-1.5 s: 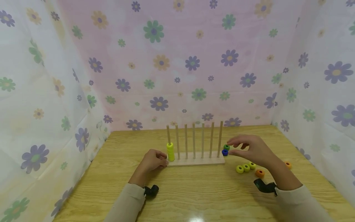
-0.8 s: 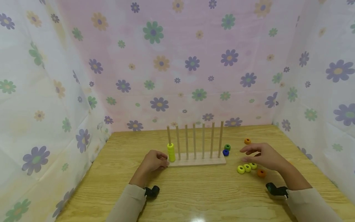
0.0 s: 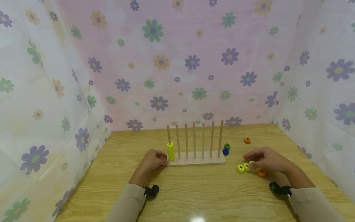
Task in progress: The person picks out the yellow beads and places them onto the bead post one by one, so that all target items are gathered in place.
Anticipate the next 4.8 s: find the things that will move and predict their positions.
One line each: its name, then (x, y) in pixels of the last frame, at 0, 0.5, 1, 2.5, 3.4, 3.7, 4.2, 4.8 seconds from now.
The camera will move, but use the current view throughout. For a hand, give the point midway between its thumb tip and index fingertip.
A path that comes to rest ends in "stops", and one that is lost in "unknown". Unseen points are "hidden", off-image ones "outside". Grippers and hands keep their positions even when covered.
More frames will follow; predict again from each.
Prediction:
yellow bead: (252, 163) (253, 164) (252, 164) (251, 159) (242, 145) (240, 142) (235, 137) (230, 130)
right hand: (251, 162) (250, 164) (250, 164) (252, 159) (244, 147) (242, 143) (237, 139) (232, 132)

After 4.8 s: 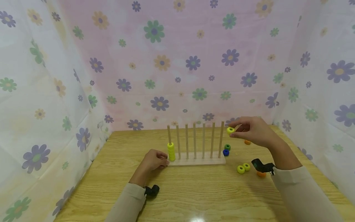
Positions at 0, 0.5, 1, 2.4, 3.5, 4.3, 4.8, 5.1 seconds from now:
yellow bead: (230, 131) (224, 127) (214, 126) (190, 124) (172, 123) (168, 123) stops
right hand: (233, 132) (227, 129) (218, 128) (193, 125) (176, 126) (172, 126) stops

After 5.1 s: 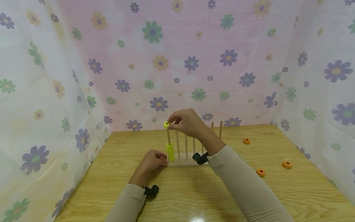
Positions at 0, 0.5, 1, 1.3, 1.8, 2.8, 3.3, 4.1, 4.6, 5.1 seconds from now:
yellow bead: (167, 125) (167, 125) (166, 125) (167, 126) (166, 126) (169, 142) stops
right hand: (171, 127) (171, 127) (171, 127) (171, 127) (171, 128) (172, 127) (176, 131) (190, 138) (198, 147) (208, 153)

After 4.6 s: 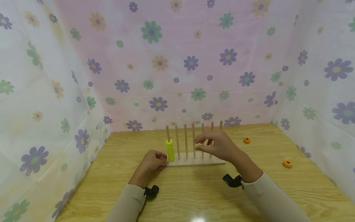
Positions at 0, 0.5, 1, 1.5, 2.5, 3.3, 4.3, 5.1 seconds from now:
yellow bead: hidden hidden (246, 166) (246, 166) (246, 166) (246, 165) (243, 157) (235, 148)
right hand: (198, 147) (208, 153) (226, 154) (238, 161) (246, 167) (247, 167) (246, 159) (237, 149)

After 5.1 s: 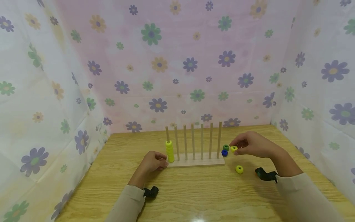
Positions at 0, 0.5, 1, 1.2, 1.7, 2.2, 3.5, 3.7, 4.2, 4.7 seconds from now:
yellow bead: (234, 149) (228, 146) (221, 142) (218, 140) (210, 135) (197, 128) (176, 122) (172, 123) (168, 125) (167, 125)
right hand: (236, 150) (229, 147) (223, 143) (220, 142) (213, 137) (199, 131) (180, 124) (176, 124) (172, 127) (170, 126)

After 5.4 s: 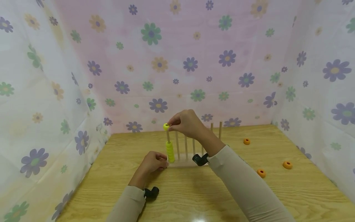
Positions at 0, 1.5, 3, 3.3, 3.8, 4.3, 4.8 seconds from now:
yellow bead: (166, 126) (166, 128) (169, 140) stops
right hand: (170, 128) (170, 130) (181, 129) (186, 131) (200, 135) (213, 142) (220, 149)

